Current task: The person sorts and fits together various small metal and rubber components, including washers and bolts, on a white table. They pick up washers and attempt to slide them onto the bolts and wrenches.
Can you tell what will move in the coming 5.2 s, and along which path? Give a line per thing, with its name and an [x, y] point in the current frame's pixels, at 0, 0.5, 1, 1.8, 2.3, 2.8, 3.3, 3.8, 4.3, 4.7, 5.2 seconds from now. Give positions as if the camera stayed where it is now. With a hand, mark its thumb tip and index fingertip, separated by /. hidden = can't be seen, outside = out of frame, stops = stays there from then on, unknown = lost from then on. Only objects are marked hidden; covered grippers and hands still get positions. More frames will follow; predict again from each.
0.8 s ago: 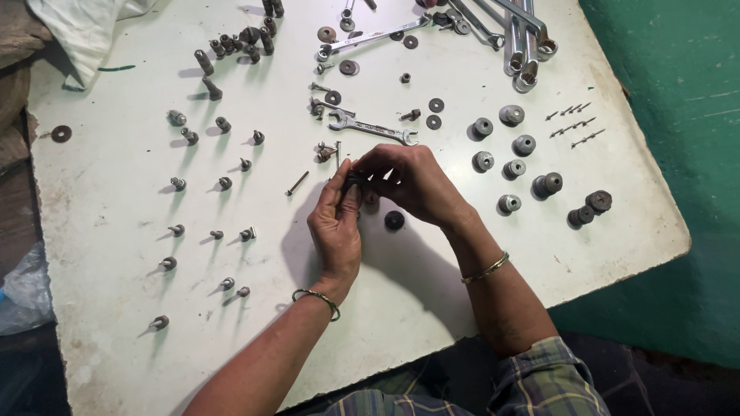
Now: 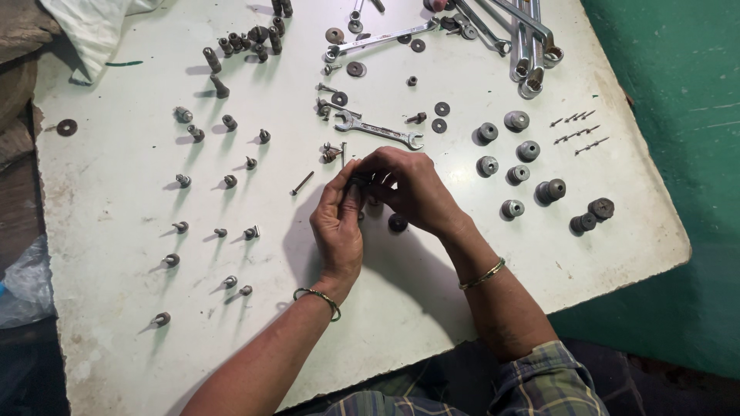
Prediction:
dark round rubber bushing: [360, 183] [360, 181] [358, 177] [361, 182] [368, 160] [368, 152] [369, 145] stops
left hand: [355, 189]/[355, 164] [353, 188]/[353, 162] [348, 190]/[337, 159] [341, 193]/[342, 159] [343, 190]/[336, 157] [465, 158]/[454, 154] [512, 129]/[515, 104] [492, 117]/[499, 113] [500, 120]/[502, 114] [519, 127]/[520, 104] [515, 122]/[526, 112]
right hand: [366, 187]/[360, 168] [365, 189]/[362, 170] [359, 190]/[357, 165] [367, 191]/[361, 169] [367, 168]/[366, 149] [380, 144]/[382, 126] [368, 150]/[368, 131] stops

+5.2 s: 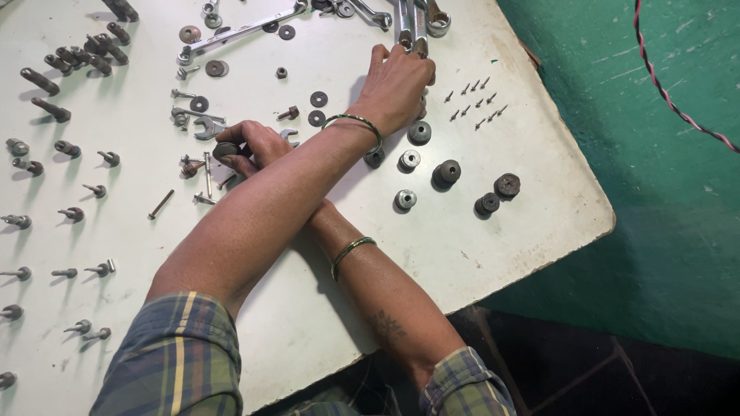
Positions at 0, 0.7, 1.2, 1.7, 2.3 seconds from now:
dark round rubber bushing: [225, 150] [228, 147] [227, 148] [224, 147] [225, 121]
silver metal washer: [415, 90] [409, 78] [414, 88] [410, 91] [164, 126]
left hand: [414, 99]/[424, 85] [416, 81]/[416, 58] [414, 91]/[417, 72] [416, 95]/[421, 71] [184, 116]/[164, 96]
right hand: [228, 158]/[226, 138] [225, 149]/[230, 133] [228, 149]/[226, 132] [227, 149]/[226, 133] [227, 135]/[226, 109]

